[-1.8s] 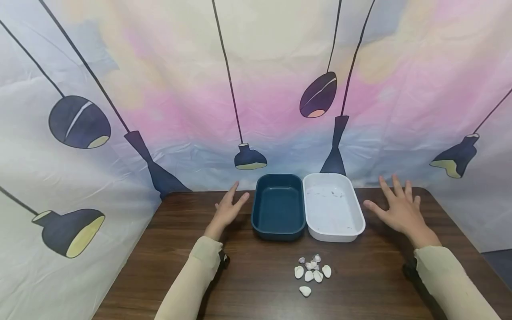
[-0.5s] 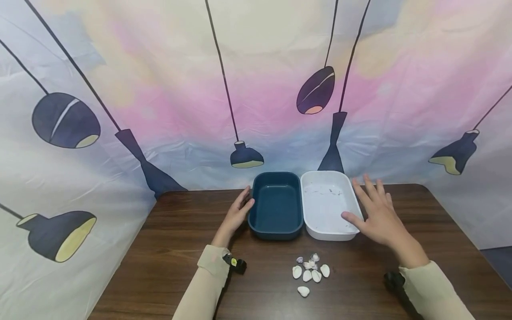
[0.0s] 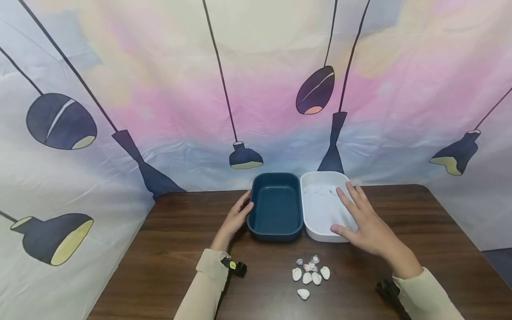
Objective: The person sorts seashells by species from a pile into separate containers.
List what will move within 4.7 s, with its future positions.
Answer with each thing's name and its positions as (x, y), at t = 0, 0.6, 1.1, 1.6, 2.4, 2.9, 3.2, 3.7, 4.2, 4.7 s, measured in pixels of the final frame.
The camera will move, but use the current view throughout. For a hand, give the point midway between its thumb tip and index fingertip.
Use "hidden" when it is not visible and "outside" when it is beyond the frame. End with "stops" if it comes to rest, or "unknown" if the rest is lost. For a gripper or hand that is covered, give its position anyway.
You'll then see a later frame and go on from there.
right hand: (330, 209) (309, 230) (293, 254) (284, 270) (286, 282) (287, 284) (289, 282) (287, 282) (285, 278) (285, 283)

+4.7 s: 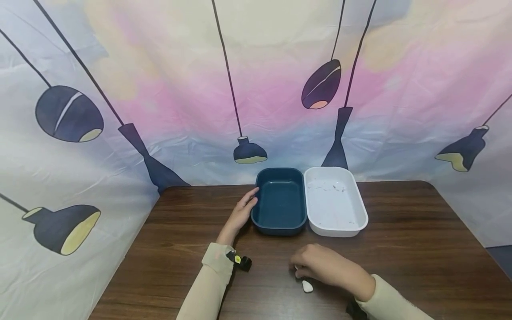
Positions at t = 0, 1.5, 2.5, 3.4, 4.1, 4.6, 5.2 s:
white ribbed seashell: (298, 268) (296, 241) (289, 212) (277, 207) (270, 207) stops
right hand: (289, 276) (290, 249) (279, 219) (267, 212) (260, 210) stops

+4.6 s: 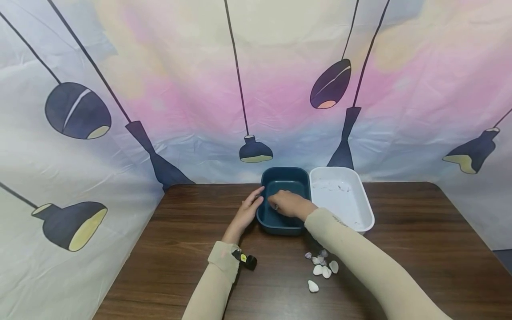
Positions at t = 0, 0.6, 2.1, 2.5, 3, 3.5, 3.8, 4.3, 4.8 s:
right hand: (268, 210) (268, 208) (283, 226) (288, 240) (295, 257) (302, 280) (303, 290) stops

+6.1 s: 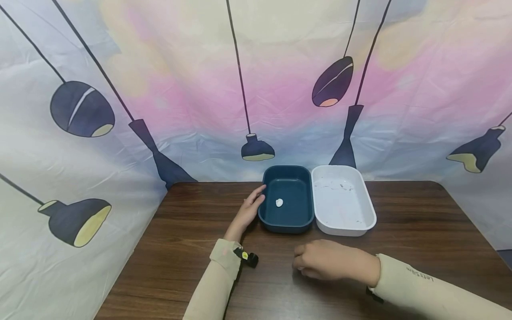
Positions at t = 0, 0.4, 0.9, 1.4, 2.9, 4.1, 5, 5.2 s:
white teardrop-shaped seashell: hidden (296, 256) (292, 237) (292, 219) hidden (290, 203) stops
right hand: (296, 275) (290, 261) (284, 244) (281, 225) (280, 208) (283, 209) (292, 220) (293, 222)

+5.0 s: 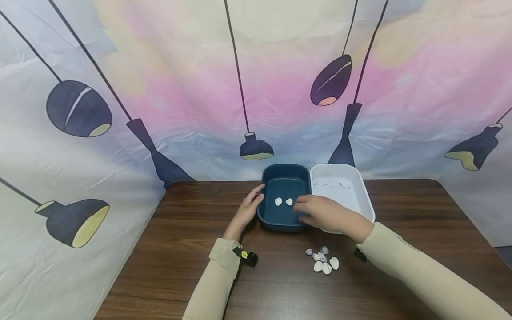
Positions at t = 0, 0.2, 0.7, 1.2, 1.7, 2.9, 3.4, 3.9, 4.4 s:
white oval seashell: (318, 266) (318, 266) (318, 266) (318, 266) hidden (312, 263) (309, 251) (304, 240) (298, 226)
right hand: (291, 219) (292, 221) (290, 239) (298, 259) (305, 270) (303, 268) (300, 256) (296, 247) (288, 232)

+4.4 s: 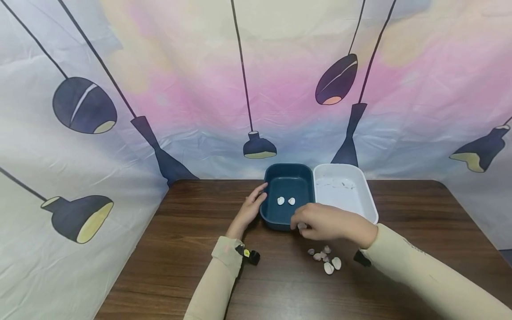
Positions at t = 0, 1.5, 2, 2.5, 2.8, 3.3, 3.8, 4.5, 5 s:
white oval seashell: (302, 226) (285, 210) (282, 210) (277, 210) stops
right hand: (291, 231) (273, 215) (271, 214) (268, 213) (266, 214) (271, 207) (277, 211) (293, 222) (306, 240)

